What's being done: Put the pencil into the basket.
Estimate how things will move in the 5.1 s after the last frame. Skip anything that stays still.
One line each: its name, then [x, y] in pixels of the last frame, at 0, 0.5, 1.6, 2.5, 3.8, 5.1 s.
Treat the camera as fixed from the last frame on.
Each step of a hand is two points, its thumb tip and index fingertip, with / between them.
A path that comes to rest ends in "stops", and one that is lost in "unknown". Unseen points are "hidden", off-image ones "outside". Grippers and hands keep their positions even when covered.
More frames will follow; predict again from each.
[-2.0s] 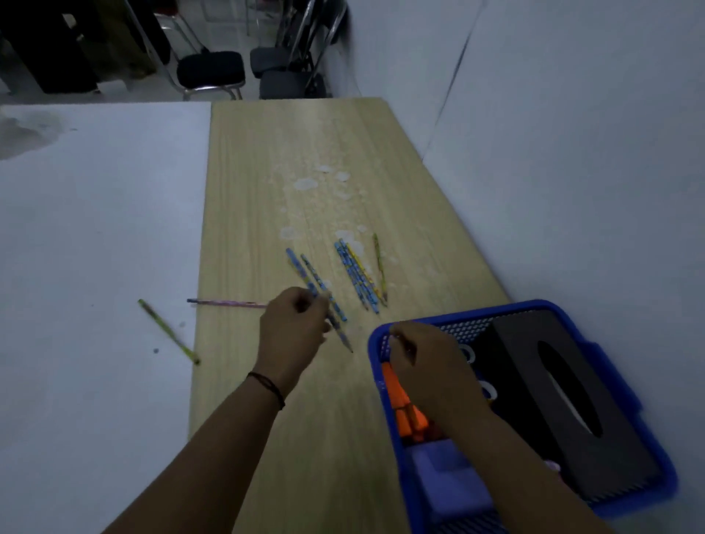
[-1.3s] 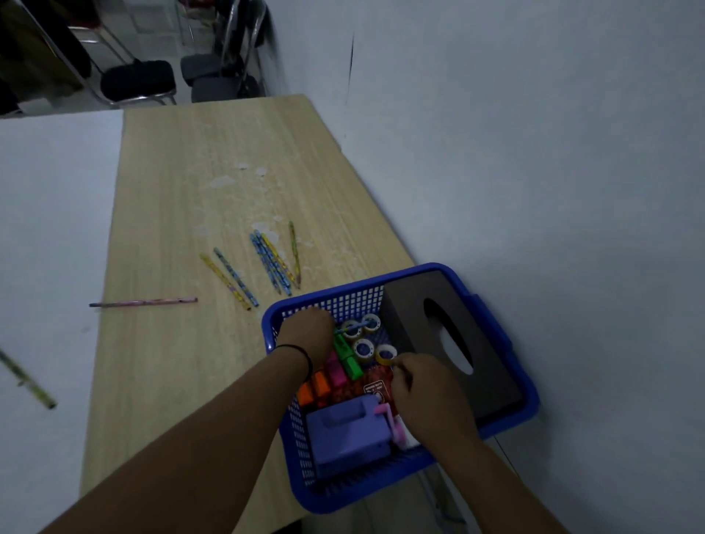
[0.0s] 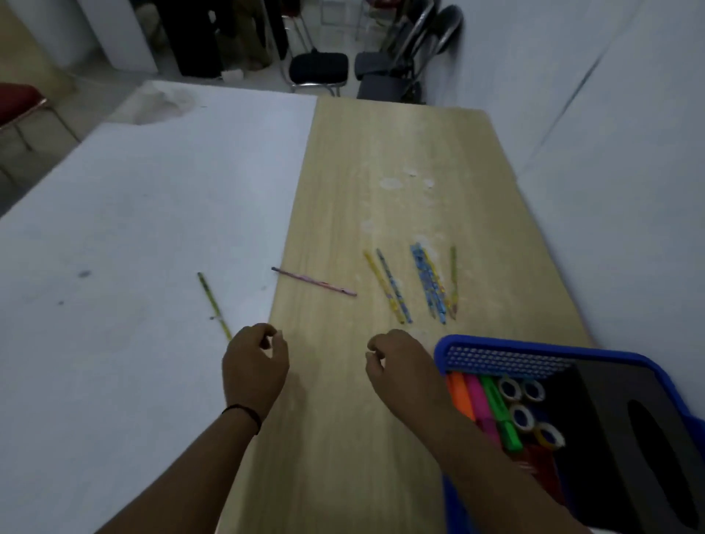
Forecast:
yellow-green patterned pencil: [216, 308] [216, 308] [395, 301] [479, 381] hidden [508, 379]
pink patterned pencil: [314, 282] [314, 282] [314, 282] [314, 282] [313, 281] [525, 342]
left hand: [276, 334]/[277, 336] [205, 350]/[199, 367] [277, 343]/[267, 344] [418, 429]/[390, 373] [329, 298]/[336, 287] [523, 341]/[526, 335]
right hand: [369, 347]/[367, 345] [229, 323]/[228, 323] [431, 325]/[416, 311] [540, 436]/[534, 422] [473, 352]/[465, 327] [593, 396]/[593, 360]

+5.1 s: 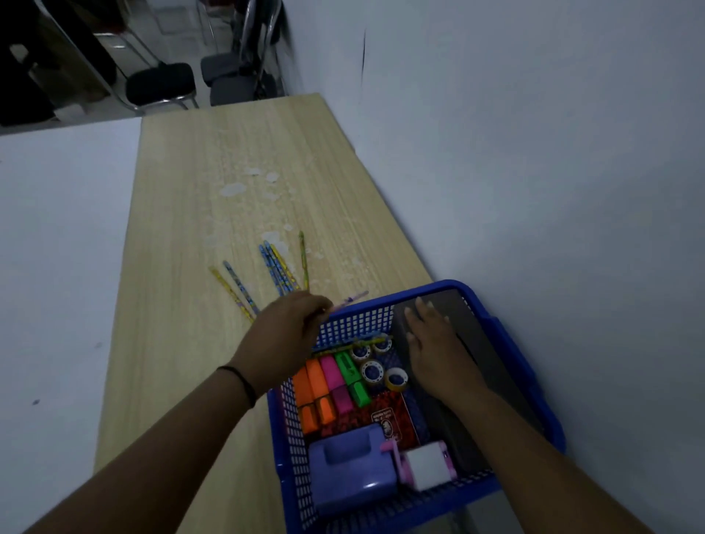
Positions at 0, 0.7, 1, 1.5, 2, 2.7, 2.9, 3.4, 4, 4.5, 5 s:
pink patterned pencil: [328, 309] [361, 357] [365, 356] [356, 345] hidden hidden hidden hidden hidden hidden hidden
yellow patterned pencil: [232, 294] [232, 294] [232, 294] [232, 294] [232, 294] [232, 304] [224, 320] [233, 304] [353, 322] [351, 354] [351, 356]
left hand: [322, 310]/[329, 302] [354, 357]/[363, 348] [363, 363]/[361, 349] [337, 342]/[340, 343] [281, 284]/[277, 300] [232, 306]/[242, 301] [230, 315]/[241, 313] [225, 306]/[229, 304] [348, 317]/[355, 309] [347, 350]/[356, 340] [348, 352]/[354, 346]
right hand: [408, 332]/[407, 300] [419, 331]/[411, 304] [418, 332]/[410, 302] [418, 332]/[410, 302] [362, 321]/[363, 289] [334, 330]/[335, 293] [334, 328]/[334, 290] [339, 329]/[337, 289] [422, 333]/[427, 306] stops

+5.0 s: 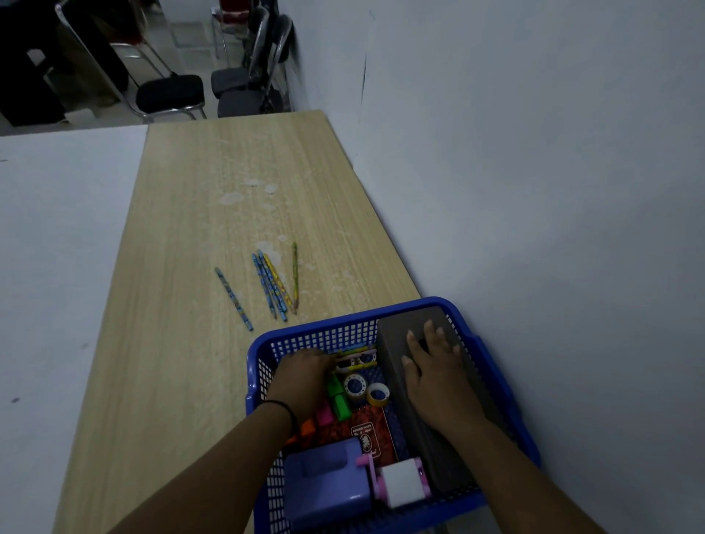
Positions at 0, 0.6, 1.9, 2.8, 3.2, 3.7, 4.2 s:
yellow patterned pencil: [336, 369] [322, 375] [322, 375] [322, 375] [322, 375] hidden hidden
blue patterned pencil: [233, 298] [233, 298] [233, 296] [330, 361] [327, 382] [321, 372] [305, 381]
left hand: [331, 364]/[338, 358] [244, 320]/[243, 313] [235, 376]/[200, 331] [252, 331]/[267, 336] [255, 351]/[256, 328] [255, 353]/[258, 327] [232, 341]/[226, 325]
right hand: [406, 352]/[411, 323] [399, 344]/[410, 320] [234, 307]/[236, 307] [345, 360]/[347, 360] [343, 381]/[334, 375] [341, 408]/[337, 396] [315, 323]/[319, 328]

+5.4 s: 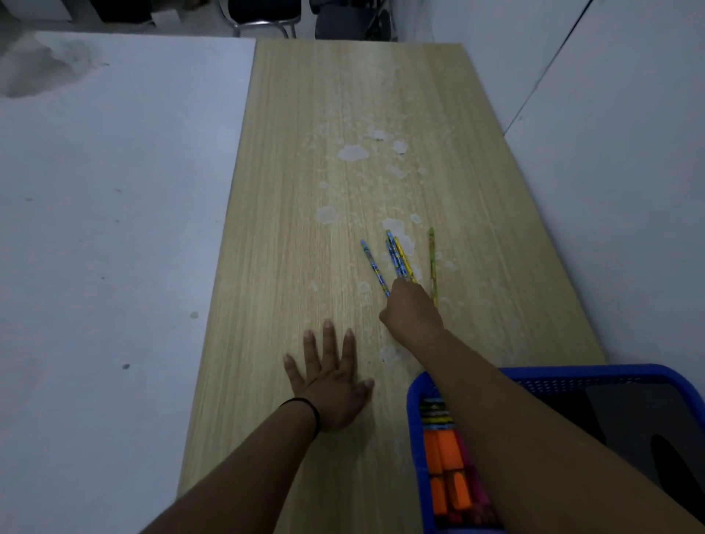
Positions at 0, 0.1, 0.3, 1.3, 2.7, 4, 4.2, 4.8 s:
blue patterned pencil: [380, 280] [378, 274] [380, 260] [483, 444] [478, 439] [478, 439] hidden hidden
blue patterned pencil: [398, 269] [398, 269] [398, 269] [398, 269] [395, 281] [487, 352] [490, 399] [476, 404]
left hand: [373, 381]/[349, 330] [371, 380]/[348, 329] [372, 379]/[348, 328] [426, 403]/[425, 353] [407, 297]/[421, 281] [531, 388]/[532, 373] [541, 432]/[538, 409] [522, 448]/[521, 425]
right hand: [392, 304]/[391, 301] [389, 303]/[392, 307] [398, 297]/[406, 301] [546, 528]/[543, 511] [549, 379]/[535, 344] [603, 424]/[594, 375] [605, 421]/[591, 374] [606, 428]/[596, 375]

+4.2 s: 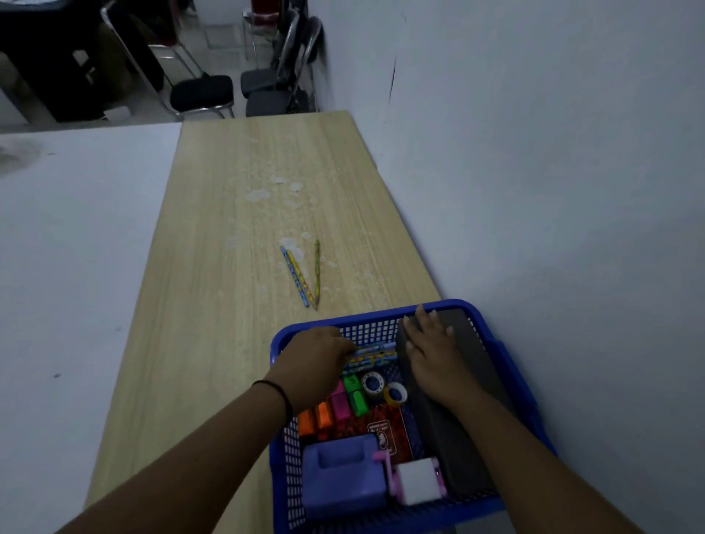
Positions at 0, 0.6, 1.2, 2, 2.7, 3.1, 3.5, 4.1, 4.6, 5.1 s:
blue patterned pencil: [355, 351] [356, 364] [350, 370] hidden hidden hidden hidden hidden hidden hidden
blue patterned pencil: [294, 276] [294, 276] [294, 276] [294, 276] [294, 276] [294, 276] [273, 260] [338, 333] [338, 397] [330, 385]
left hand: [350, 344]/[359, 336] [362, 372]/[368, 360] [344, 369]/[339, 351] [299, 320]/[303, 305] [263, 348]/[256, 320] [266, 352]/[256, 320] [266, 355]/[256, 320] [267, 321]/[287, 328] [281, 349]/[273, 320] [280, 349]/[272, 319]
right hand: [408, 337]/[403, 310] [408, 341]/[405, 310] [408, 343]/[404, 313] [317, 289]/[324, 295] [294, 279]/[301, 280] [295, 277]/[303, 281] [280, 277]/[283, 281] [355, 336]/[357, 343] [367, 395]/[361, 396] [342, 378]/[344, 381]

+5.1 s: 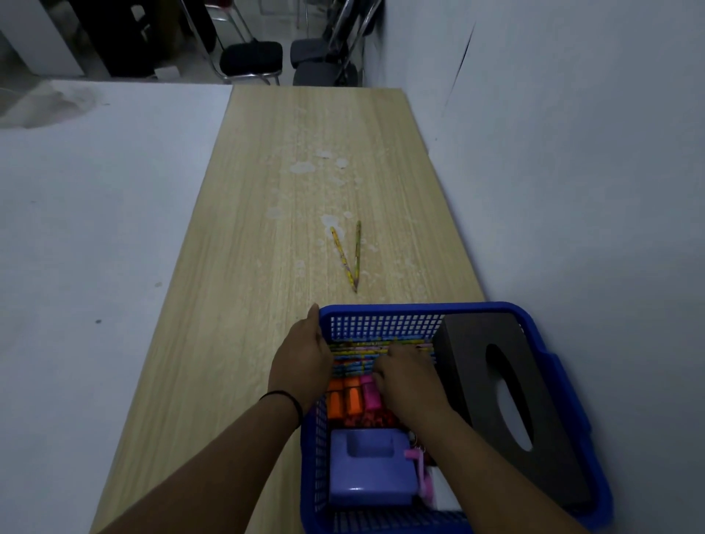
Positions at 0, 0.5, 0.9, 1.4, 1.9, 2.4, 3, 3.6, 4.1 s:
yellow patterned pencil: [344, 260] [344, 260] [344, 260] [340, 263] [323, 288] [336, 270] [383, 345] [387, 373] [369, 378]
left hand: [320, 327]/[314, 295] [322, 309]/[328, 312] [328, 276]/[336, 267] [334, 264]/[347, 256] [323, 279]/[326, 274] [337, 269]/[330, 270] [393, 344]/[395, 341] [392, 368]/[403, 359] [371, 308]/[373, 298]
right hand: [378, 366]/[379, 369] [393, 333]/[398, 343] [417, 303]/[425, 291] [418, 304]/[425, 295] [417, 303]/[424, 297] [424, 304]/[433, 287] [460, 327]/[458, 301] stops

